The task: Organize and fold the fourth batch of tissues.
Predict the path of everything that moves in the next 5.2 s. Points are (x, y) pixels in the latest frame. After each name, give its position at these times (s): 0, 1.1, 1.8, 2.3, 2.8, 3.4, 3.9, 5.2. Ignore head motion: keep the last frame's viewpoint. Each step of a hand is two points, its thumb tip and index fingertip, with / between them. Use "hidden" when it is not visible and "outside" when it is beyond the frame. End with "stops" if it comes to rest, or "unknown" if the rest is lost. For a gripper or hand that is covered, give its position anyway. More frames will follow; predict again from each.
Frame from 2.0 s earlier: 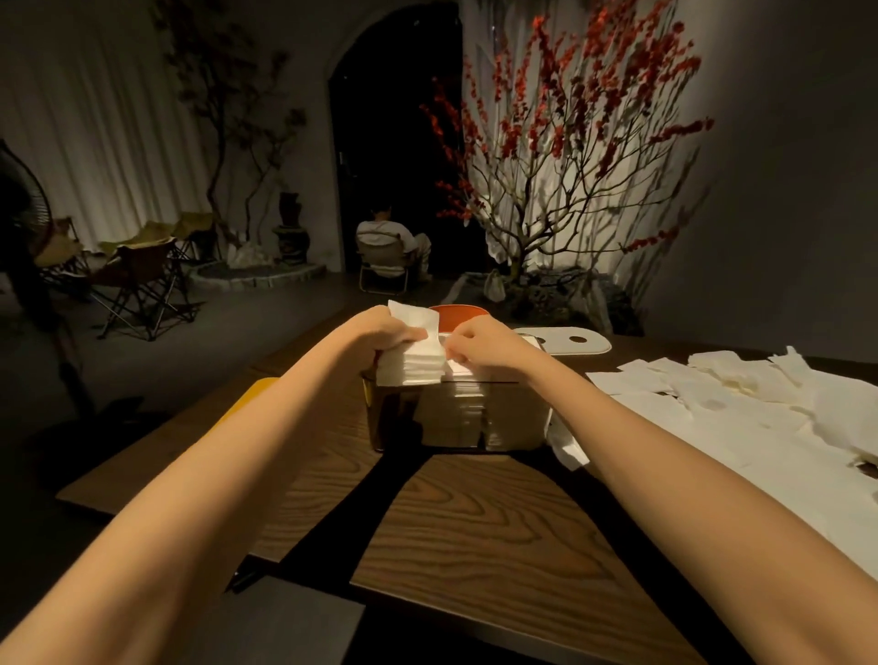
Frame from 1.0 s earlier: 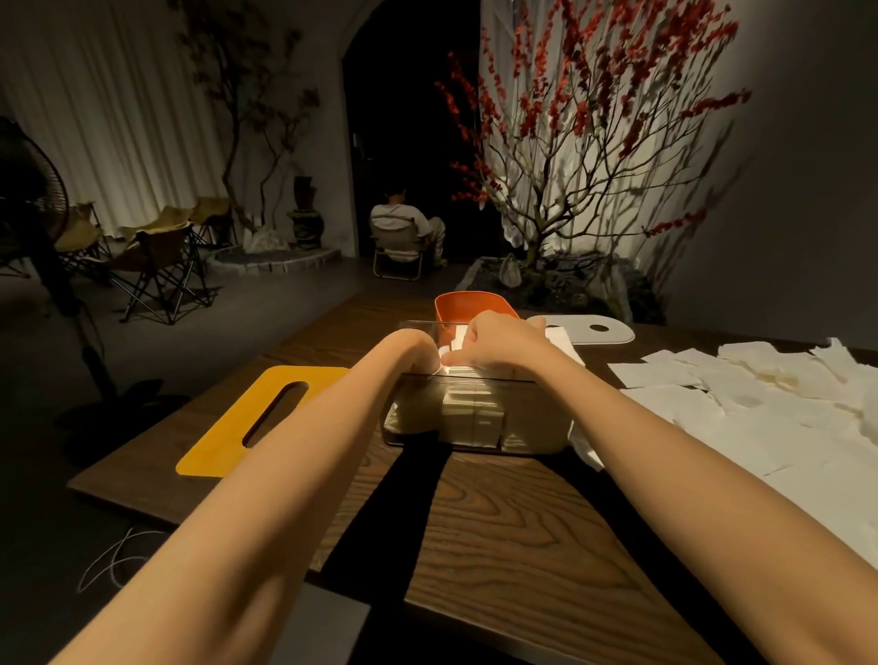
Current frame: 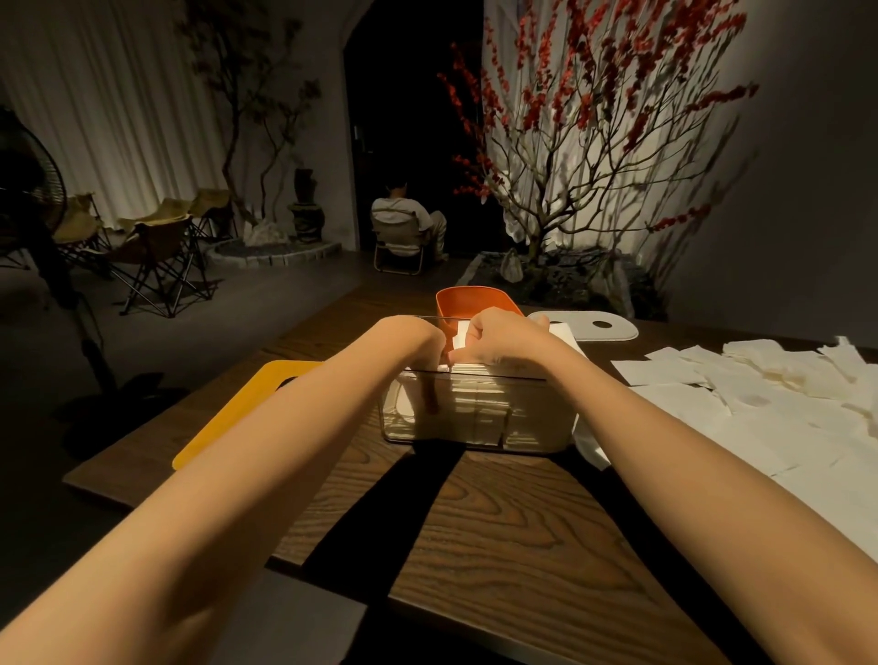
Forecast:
bundle of white tissues: hidden hidden (723, 418) (723, 418) (729, 418) (702, 393) (672, 382) (764, 417)
left hand: (433, 375)/(433, 362) (499, 325)/(496, 317) (668, 359)/(669, 353) (694, 414)/(694, 410) (676, 400)/(688, 412) (641, 378)/(656, 376) (620, 363)/(636, 358) (742, 376)/(723, 337)
right hand: (442, 350)/(474, 352) (519, 323)/(514, 335) (702, 360)/(699, 382) (724, 446)/(740, 406) (739, 448)/(743, 408) (713, 408)/(692, 380) (670, 402)/(670, 387) (728, 389)/(737, 380)

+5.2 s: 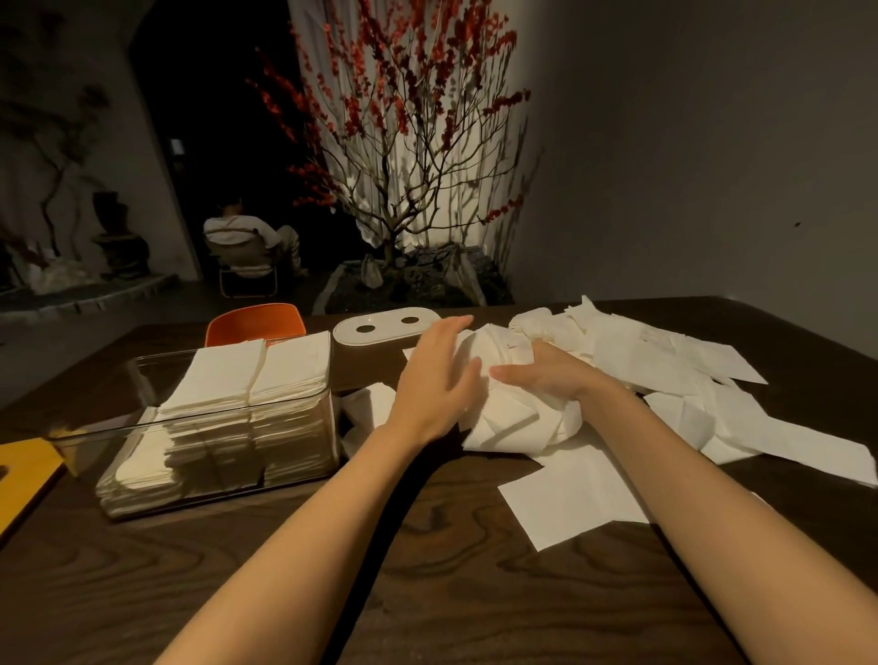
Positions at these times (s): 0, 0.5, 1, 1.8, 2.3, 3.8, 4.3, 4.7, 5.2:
bundle of white tissues: (499, 387) (500, 387) (488, 375) (476, 379) (472, 372) (534, 394) (512, 377) (492, 385) (489, 387)
left hand: (482, 351)/(471, 316) (495, 359)/(485, 341) (462, 362)/(472, 353) (447, 339)/(487, 345) (439, 351)/(469, 345) (544, 427)/(528, 348) (520, 389)/(498, 347) (488, 363)/(493, 358) (489, 378)/(491, 361)
right hand: (484, 364)/(503, 353) (486, 371)/(494, 367) (491, 360)/(498, 344) (489, 379)/(510, 365) (496, 364)/(514, 358) (528, 352)/(517, 358) (514, 360)/(510, 353) (528, 362)/(532, 354) (526, 352)/(525, 350)

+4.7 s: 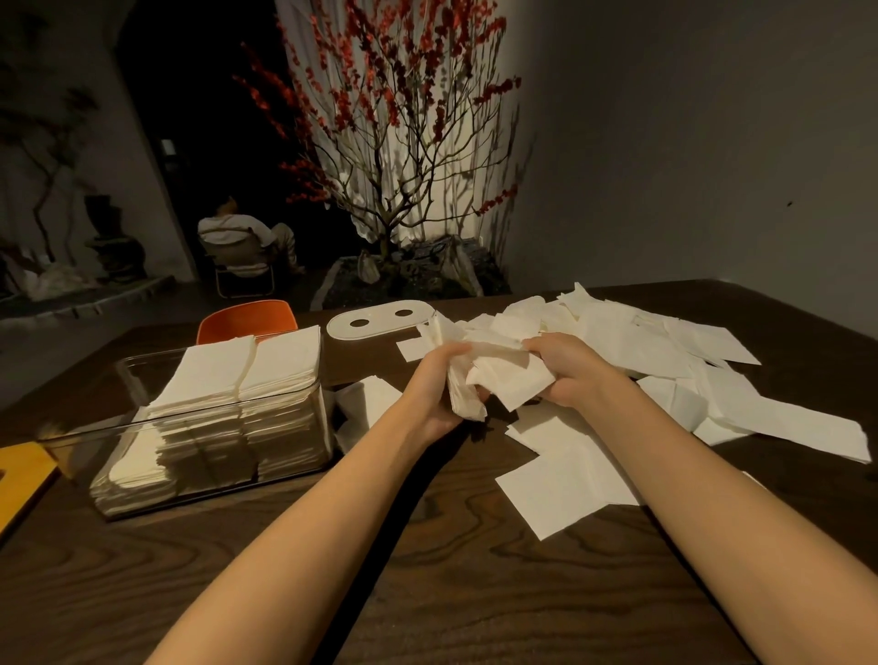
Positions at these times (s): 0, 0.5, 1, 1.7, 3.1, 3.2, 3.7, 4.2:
bundle of white tissues: (483, 373) (480, 375) (489, 371) (470, 363) (463, 354) (464, 354) (469, 360) (451, 371)
left hand: (479, 351)/(483, 347) (480, 367)/(482, 349) (489, 351)/(484, 330) (457, 341)/(446, 334) (462, 342)/(453, 346) (466, 342)/(451, 349) (469, 342)/(453, 346) (460, 358)/(467, 351)
right hand: (519, 349)/(523, 342) (517, 339)/(516, 338) (507, 337)/(502, 337) (505, 344)/(503, 338) (494, 333)/(484, 330) (491, 331)/(488, 325) (488, 345)/(485, 316) (493, 324)/(503, 330)

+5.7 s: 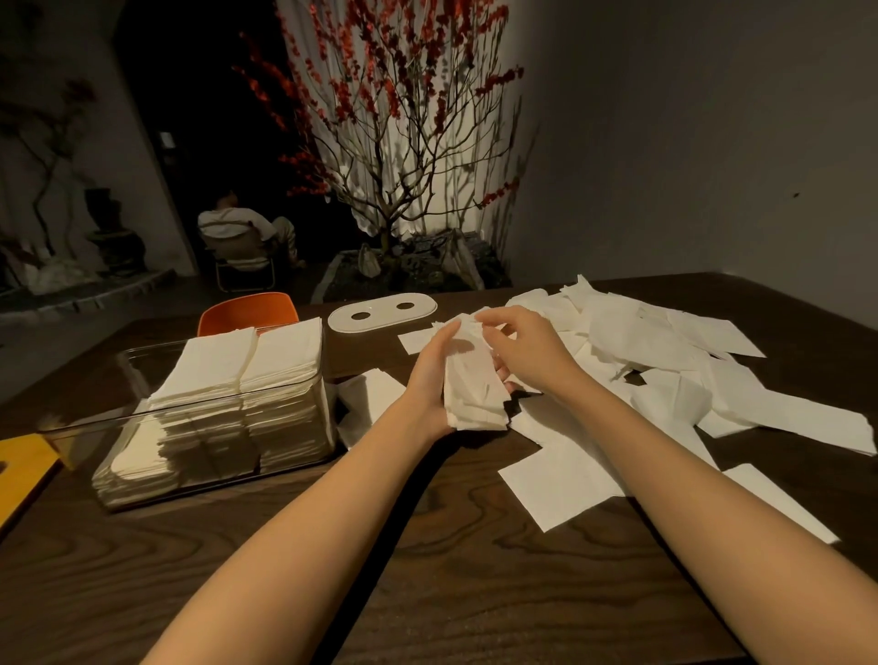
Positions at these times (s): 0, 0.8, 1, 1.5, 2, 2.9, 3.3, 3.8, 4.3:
bundle of white tissues: (471, 378) (470, 388) (462, 383) (462, 367) (458, 349) (460, 351) (457, 351) (450, 347) (444, 351)
left hand: (468, 322)/(493, 333) (476, 339)/(492, 354) (472, 344)/(478, 353) (471, 338)/(470, 341) (458, 319)/(462, 323) (463, 320)/(467, 322) (465, 320)/(469, 318) (454, 319)/(457, 317) (446, 314)/(453, 319)
right hand: (489, 321)/(477, 309) (515, 336)/(506, 330) (514, 361)/(511, 337) (519, 356)/(517, 323) (481, 321)/(495, 307) (502, 331)/(504, 287) (496, 328)/(500, 305) (500, 293)/(491, 289) (508, 299)/(505, 305)

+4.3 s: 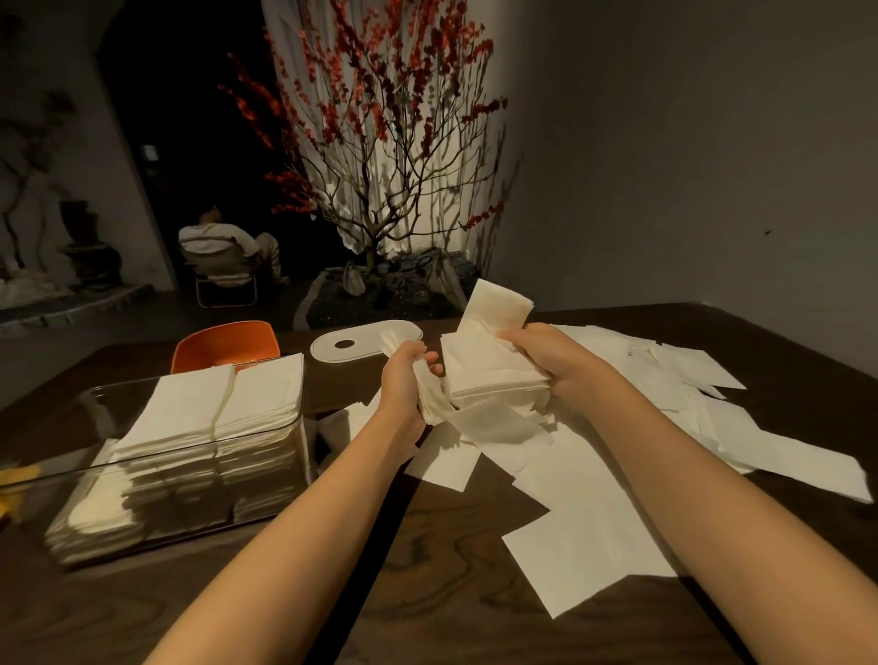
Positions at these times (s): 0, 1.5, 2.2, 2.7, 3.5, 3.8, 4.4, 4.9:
bundle of white tissues: (429, 388) (442, 406) (418, 405) (434, 406) (433, 404) (430, 409) (427, 408) (430, 417)
crumpled bunch of white tissues: hidden hidden (514, 466) (514, 466) (516, 474) (496, 452) (498, 374) (501, 355)
left hand: (432, 350)/(439, 355) (426, 367)/(461, 379) (401, 364)/(421, 376) (428, 356)/(456, 368) (428, 367)/(447, 372) (427, 368)/(446, 371) (422, 372)/(439, 377) (431, 381)/(439, 390)
right hand: (495, 336)/(492, 340) (490, 368)/(474, 389) (485, 411)/(468, 402) (476, 374)/(470, 366) (480, 477)/(475, 430) (502, 473)/(484, 424) (513, 349)/(514, 341) (513, 353)/(507, 343)

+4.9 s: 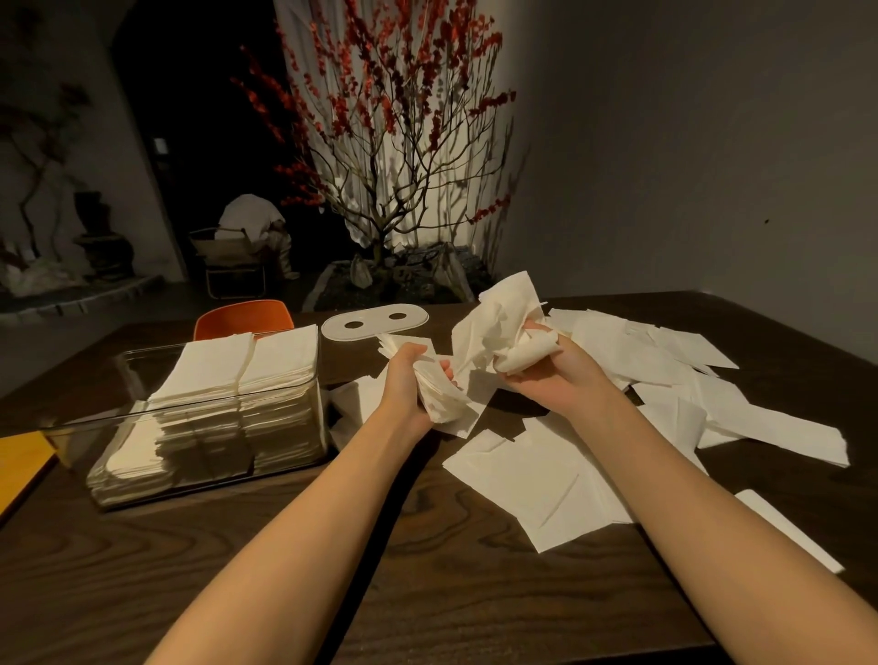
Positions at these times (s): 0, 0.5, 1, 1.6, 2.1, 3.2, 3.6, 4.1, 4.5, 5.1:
bundle of white tissues: (435, 384) (473, 398) (431, 366) (443, 366) (446, 368) (449, 381) (453, 385) (445, 374) (439, 382) (446, 390)
crumpled bunch of white tissues: (502, 326) (494, 307) (489, 363) (500, 399) (500, 401) (515, 413) (519, 415) (508, 415) (504, 414) (510, 377)
left hand: (436, 351)/(443, 360) (481, 368)/(491, 370) (411, 326)/(438, 324) (429, 328)/(441, 333) (434, 330)/(442, 333) (431, 331)/(450, 342) (444, 330)/(459, 342) (419, 319)/(449, 340) (431, 344)/(442, 345) (446, 345)/(463, 357)
right hand: (513, 324)/(508, 315) (507, 318)/(503, 311) (484, 358)/(493, 352) (476, 353)/(488, 368) (522, 320)/(494, 351) (481, 363)/(511, 356) (483, 359)/(504, 358) (475, 374)/(494, 372) (486, 363)/(501, 365) (515, 335)/(527, 339)

